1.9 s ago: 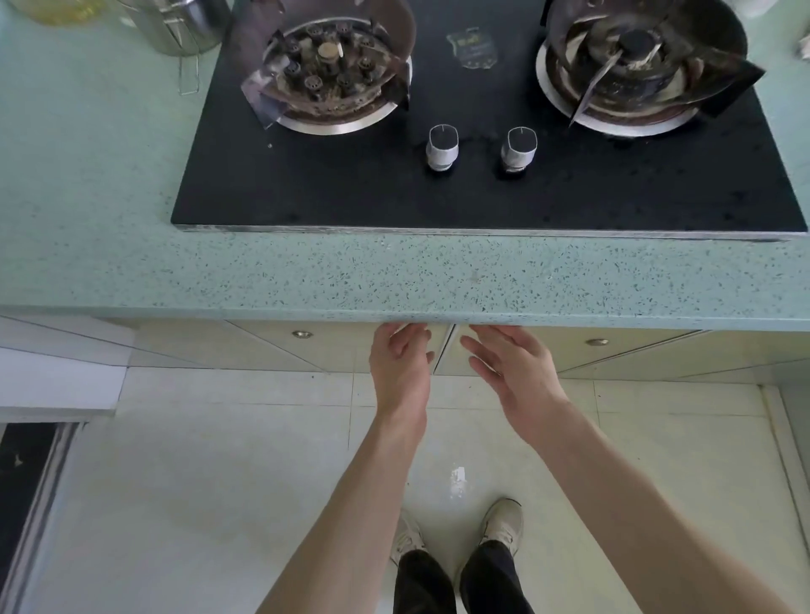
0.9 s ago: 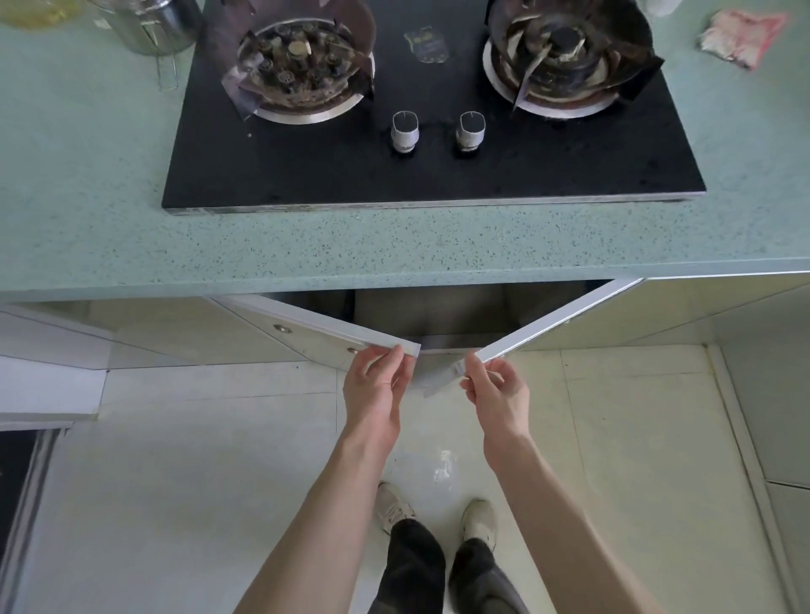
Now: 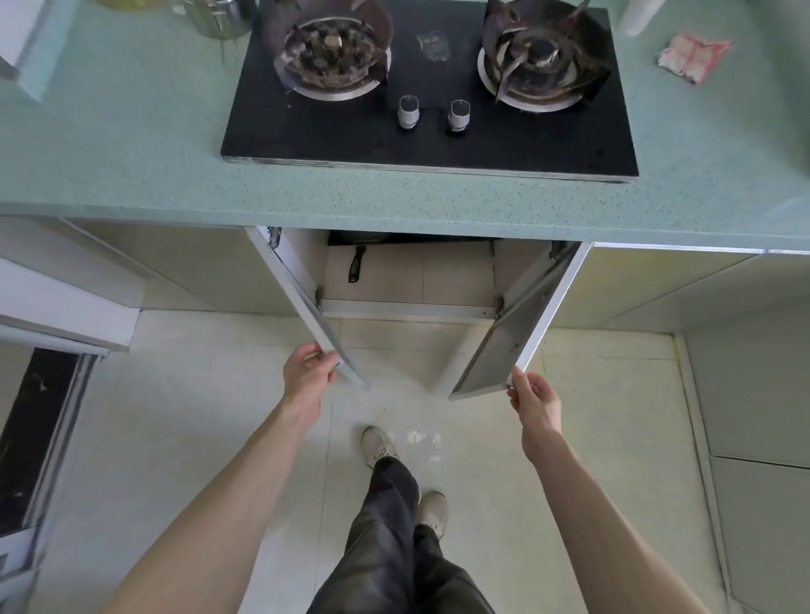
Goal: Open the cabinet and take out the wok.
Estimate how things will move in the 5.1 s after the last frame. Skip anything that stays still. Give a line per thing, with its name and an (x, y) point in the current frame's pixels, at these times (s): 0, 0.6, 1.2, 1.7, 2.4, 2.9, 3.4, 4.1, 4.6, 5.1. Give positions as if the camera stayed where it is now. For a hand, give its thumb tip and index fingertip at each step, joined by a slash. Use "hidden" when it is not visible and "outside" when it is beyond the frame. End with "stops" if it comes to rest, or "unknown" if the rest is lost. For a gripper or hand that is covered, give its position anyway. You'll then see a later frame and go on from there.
cabinet door: (304, 304) (286, 323) (253, 326) (239, 322) stops
cabinet door: (523, 325) (550, 337) (563, 341) (570, 338) stops
black wok with long handle: (362, 241) (362, 241) (362, 241) (362, 241) (362, 241) (362, 241) (362, 241) (362, 241) (341, 245) (341, 248)
left hand: (340, 361)/(332, 355) (272, 386)/(269, 383) (203, 403)/(196, 397) (205, 398)/(183, 384) (287, 349)/(278, 324) (317, 296)/(308, 283) (335, 289)/(328, 279) (350, 266)/(345, 267) (358, 261)/(361, 271) (359, 264)/(362, 276)
right hand: (512, 372)/(513, 384) (608, 402)/(603, 419) (638, 416)/(632, 416) (554, 409)/(565, 395) (383, 359)/(410, 330) (375, 300)/(395, 281) (367, 276)/(383, 264) (365, 248)/(369, 251) (355, 253)/(355, 260) (355, 248)/(357, 255)

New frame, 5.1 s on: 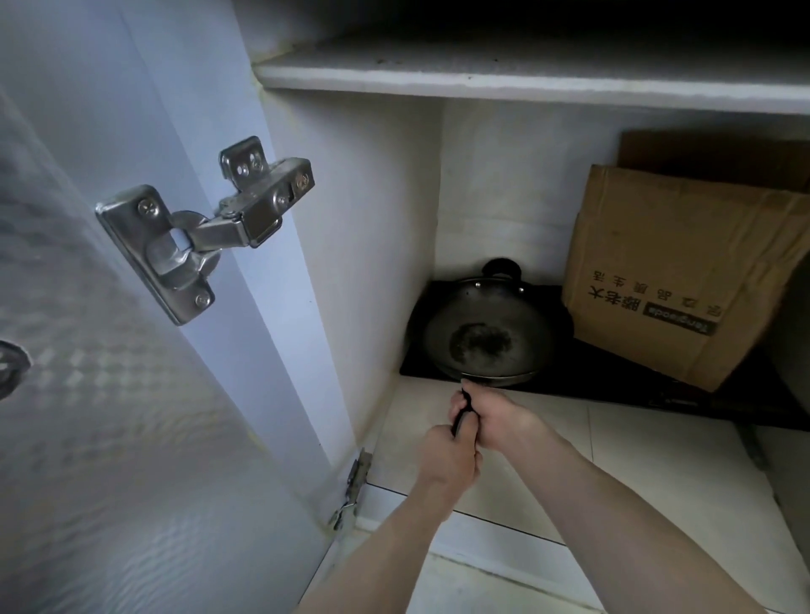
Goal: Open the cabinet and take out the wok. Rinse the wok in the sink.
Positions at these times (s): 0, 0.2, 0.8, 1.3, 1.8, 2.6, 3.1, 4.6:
left hand: (470, 416)/(474, 448) (470, 423)/(473, 457) (518, 535)/outside unknown
right hand: (459, 382)/(462, 395) (454, 387)/(460, 398) (473, 448)/(477, 471) outside unknown

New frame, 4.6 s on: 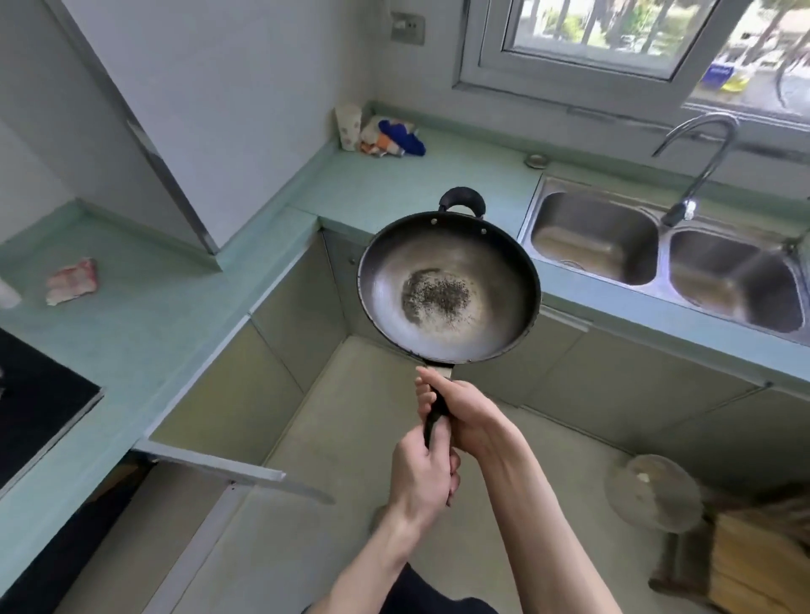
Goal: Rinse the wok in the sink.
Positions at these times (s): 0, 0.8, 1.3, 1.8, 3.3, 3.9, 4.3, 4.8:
black wok with long handle: (448, 289) (564, 214) (607, 198) (611, 180) (622, 171) (612, 179) (615, 178) (619, 177)
chrome faucet lever: (687, 210) (687, 210) (687, 210) (687, 210) (687, 210) (691, 199) (694, 196) (697, 190)
left hand: (442, 415)/(445, 446) (542, 307)/(540, 330) (600, 271)/(602, 289) (597, 248)/(599, 261) (620, 226)/(626, 240) (611, 235)/(616, 250) stops
right hand: (415, 371)/(419, 382) (525, 276)/(523, 287) (570, 258)/(577, 259) (575, 227)/(584, 236) (635, 221)/(621, 238) (687, 203)/(674, 215) (684, 208)/(682, 212) (685, 207)/(675, 214)

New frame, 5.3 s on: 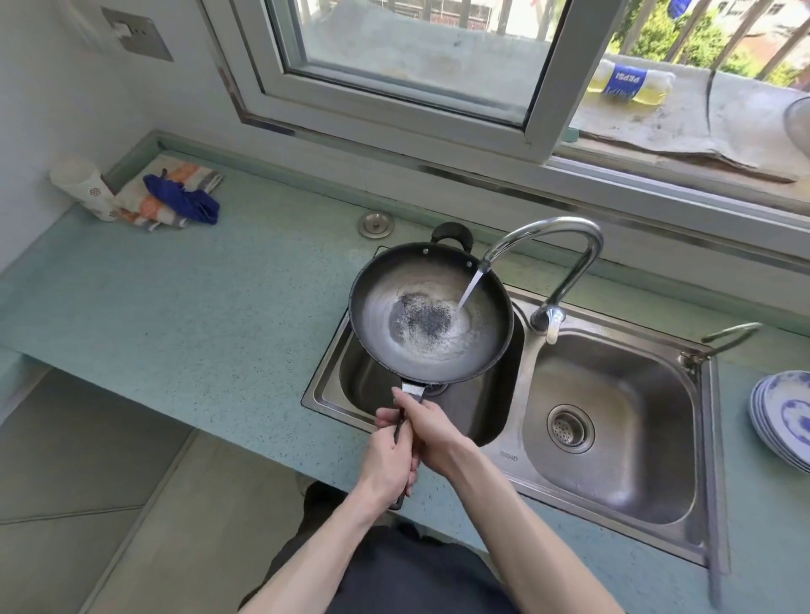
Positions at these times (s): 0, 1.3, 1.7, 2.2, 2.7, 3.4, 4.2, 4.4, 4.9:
black wok with long handle: (430, 314) (449, 315) (432, 320) (435, 315) (434, 333) (447, 322) (428, 336) (427, 331) (439, 329)
left hand: (407, 418)/(414, 452) (419, 422)/(423, 462) (410, 430)/(414, 467) (406, 433)/(410, 470) (411, 436)/(419, 472) (410, 437)/(411, 469) (405, 441)/(413, 475) stops
right hand: (393, 392)/(390, 414) (412, 397)/(416, 406) (400, 401)/(399, 411) (397, 402)/(398, 413) (400, 408)/(403, 419) (402, 402)/(404, 419) (395, 410)/(399, 423) (390, 407)/(393, 421) (384, 415)/(397, 423)

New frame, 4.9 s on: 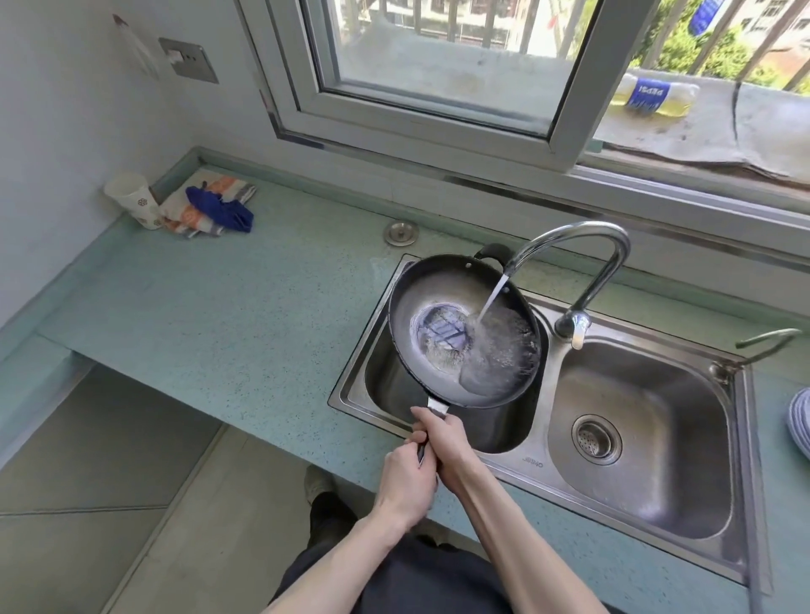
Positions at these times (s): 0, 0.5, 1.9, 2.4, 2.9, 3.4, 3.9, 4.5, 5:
black wok with long handle: (464, 330) (464, 336) (462, 330) (473, 328) (440, 308) (457, 325) (471, 334) (451, 316) (440, 313)
left hand: (430, 440)/(435, 467) (433, 445)/(440, 474) (436, 434)/(448, 466) (446, 442)/(455, 478) (427, 430)/(433, 453) (436, 428)/(445, 464) (448, 439)/(455, 473) (428, 443)/(433, 474) (419, 441)/(419, 436)
right hand: (409, 414)/(423, 422) (424, 422)/(426, 437) (423, 414)/(439, 417) (433, 418)/(444, 427) (407, 403)/(426, 409) (419, 409)/(436, 412) (434, 424)/(439, 432) (413, 415)/(427, 420) (387, 411)/(402, 418)

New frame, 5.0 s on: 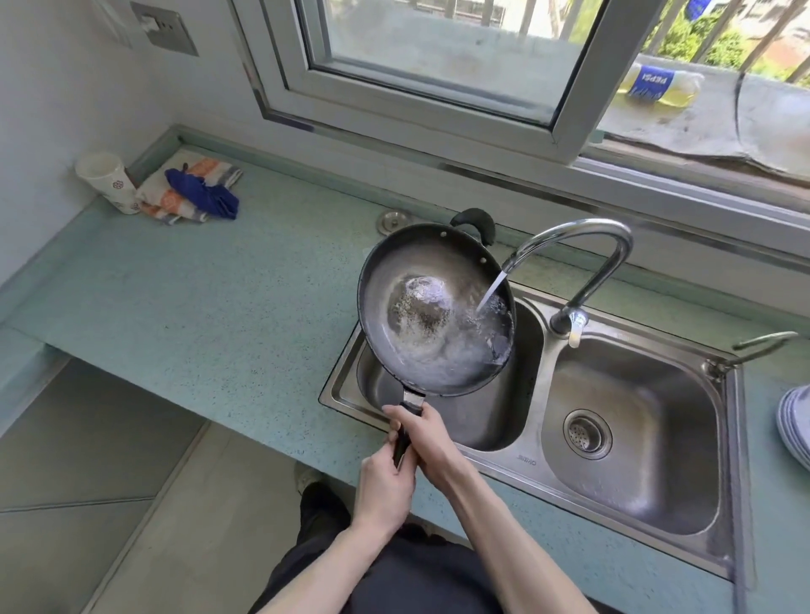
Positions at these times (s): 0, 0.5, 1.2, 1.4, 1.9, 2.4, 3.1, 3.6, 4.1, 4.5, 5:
black wok with long handle: (437, 310) (440, 322) (433, 293) (436, 293) (432, 299) (448, 308) (477, 317) (473, 312) (459, 320) (472, 331) (477, 310)
left hand: (415, 444)/(414, 437) (399, 447)/(400, 446) (386, 426)/(373, 419) (387, 424)/(377, 424) (399, 427)/(403, 431) (420, 438)/(421, 461) (451, 453)/(451, 474) (448, 448)/(454, 463) (443, 454)/(449, 475) (451, 459)/(454, 480) (452, 451)/(455, 470)
right hand: (382, 412)/(397, 419) (377, 407)/(396, 413) (365, 393)/(393, 395) (366, 391)/(394, 394) (379, 397)/(399, 398) (402, 395)/(414, 406) (436, 405)/(445, 415) (427, 402)/(442, 415) (422, 407)/(434, 415) (432, 412)/(442, 422) (430, 401)/(443, 414)

